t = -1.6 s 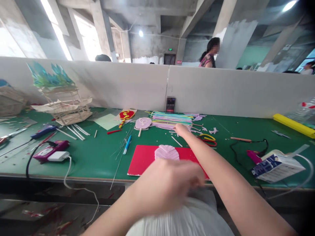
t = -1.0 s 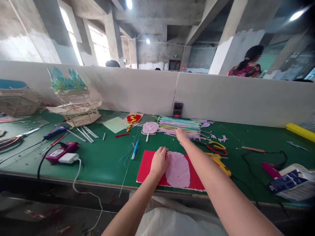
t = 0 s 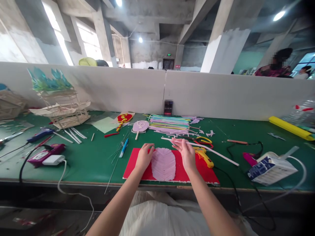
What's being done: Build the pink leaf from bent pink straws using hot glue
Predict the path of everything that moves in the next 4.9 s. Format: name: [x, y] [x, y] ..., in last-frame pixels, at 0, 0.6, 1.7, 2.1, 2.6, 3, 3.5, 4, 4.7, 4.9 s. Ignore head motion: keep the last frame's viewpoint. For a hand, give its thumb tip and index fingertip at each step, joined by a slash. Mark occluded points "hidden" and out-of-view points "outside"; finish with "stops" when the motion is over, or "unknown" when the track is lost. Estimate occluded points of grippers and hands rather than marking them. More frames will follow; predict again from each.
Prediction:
pink woven leaf: [163, 164] [163, 164] [163, 164] [163, 164] [163, 164] [163, 164] [163, 164] [163, 164] [165, 169] [166, 171]
long pink straw: [201, 146] [206, 178] [188, 152] [184, 153] [187, 157] [179, 151] [171, 146] [181, 149] [179, 154] [179, 155]
left hand: [153, 147]/[155, 146] [157, 153]/[157, 150] [154, 149]/[156, 147] [158, 151]/[158, 151] [161, 155]/[160, 156] [162, 157]/[162, 158] [165, 163]/[165, 164] [152, 148]/[154, 149] [154, 154]/[155, 156] [153, 155]/[154, 157]
right hand: [185, 140]/[178, 141] [207, 159]/[206, 155] [174, 152]/[171, 153] [171, 155]/[167, 156] [168, 156]/[168, 156] [168, 156]/[166, 158] [169, 156]/[169, 158] [178, 148]/[176, 154] [182, 148]/[181, 156] [182, 149]/[182, 158]

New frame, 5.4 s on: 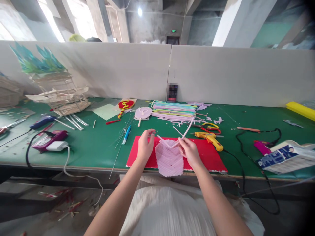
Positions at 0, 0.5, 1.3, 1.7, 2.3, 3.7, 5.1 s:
left hand: [152, 134]/[156, 132] [168, 154]/[165, 142] [173, 164]/[172, 150] [173, 164]/[170, 150] [173, 165]/[171, 150] [172, 163]/[170, 150] [160, 136]/[161, 132]
right hand: [180, 138]/[180, 144] [176, 140]/[177, 146] [175, 141]/[179, 144] [178, 139]/[180, 141] stops

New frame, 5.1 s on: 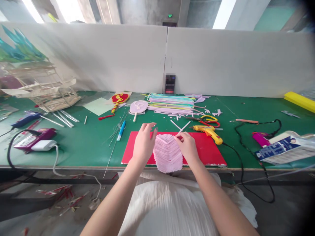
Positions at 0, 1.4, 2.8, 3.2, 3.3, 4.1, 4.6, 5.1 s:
long pink straw: [177, 134] [181, 132] [179, 128] [179, 130] [180, 130] [180, 135] [182, 136] [188, 137]
left hand: [156, 131]/[157, 127] [160, 133]/[159, 129] [162, 133]/[160, 131] [167, 137]/[167, 137] [167, 137]/[166, 138] [165, 139]/[167, 131] [154, 142]/[156, 132] [155, 140]/[158, 134]
right hand: [176, 136]/[176, 140] [178, 135]/[177, 135] [173, 134]/[172, 136] [174, 135]/[173, 136] [175, 135]/[175, 136] [178, 137]/[176, 137] [179, 138]/[179, 139] [180, 141]/[181, 141]

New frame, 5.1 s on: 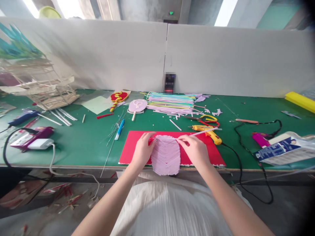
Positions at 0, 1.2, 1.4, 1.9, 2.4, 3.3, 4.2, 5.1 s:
long pink straw: [187, 136] [176, 154] [176, 155] [176, 155] [185, 145] [186, 140] [180, 139] [181, 136]
left hand: [154, 140]/[156, 133] [157, 147]/[160, 138] [159, 148]/[162, 141] [163, 153]/[164, 143] stops
right hand: [179, 140]/[179, 141] [176, 153]/[176, 157] [176, 154]/[176, 157] [176, 154]/[176, 156] [171, 147]/[169, 146] [168, 144]/[166, 147] [178, 141]/[174, 143] [185, 148]/[176, 142]

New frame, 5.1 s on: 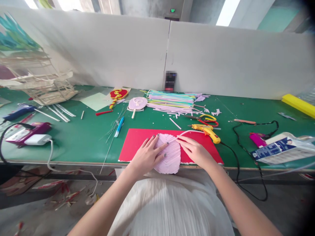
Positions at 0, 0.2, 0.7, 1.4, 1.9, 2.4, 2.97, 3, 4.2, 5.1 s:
long pink straw: [181, 134] [181, 137] [182, 136] [183, 135] [183, 134] [183, 131] [177, 129] stops
yellow hot glue gun: [208, 130] [208, 130] [208, 130] [204, 129] [205, 129] [217, 128] [195, 138] [193, 138] [188, 139] [194, 139]
right hand: [185, 146]/[176, 141] [199, 138]/[193, 134] [195, 138]/[192, 130] [201, 133]/[209, 134] [202, 133]/[209, 134] [215, 133]/[221, 133] [197, 147]/[202, 140] [196, 147]/[200, 140] [193, 149]/[194, 141] [197, 148]/[199, 140]

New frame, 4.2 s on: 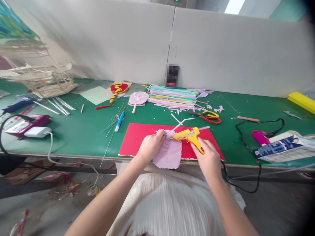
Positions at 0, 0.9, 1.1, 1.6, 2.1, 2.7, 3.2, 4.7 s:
long pink straw: [178, 125] [178, 126] [178, 126] [178, 126] [179, 127] [181, 133] [183, 132] [185, 131]
yellow hot glue gun: [190, 135] [195, 135] [196, 135] [199, 134] [205, 131] [221, 131] stops
left hand: [163, 137]/[164, 136] [163, 138]/[164, 136] [163, 138]/[164, 136] [163, 137]/[164, 136] [164, 138]/[164, 137] [164, 139]/[166, 136] [165, 139]/[168, 136] [167, 150]/[169, 142]
right hand: [195, 145]/[195, 137] [198, 144]/[201, 136] [199, 143]/[202, 136] [202, 143]/[205, 135] [207, 140]/[211, 133] [196, 131]/[196, 129] [184, 129]/[183, 129] [185, 129]/[184, 129]

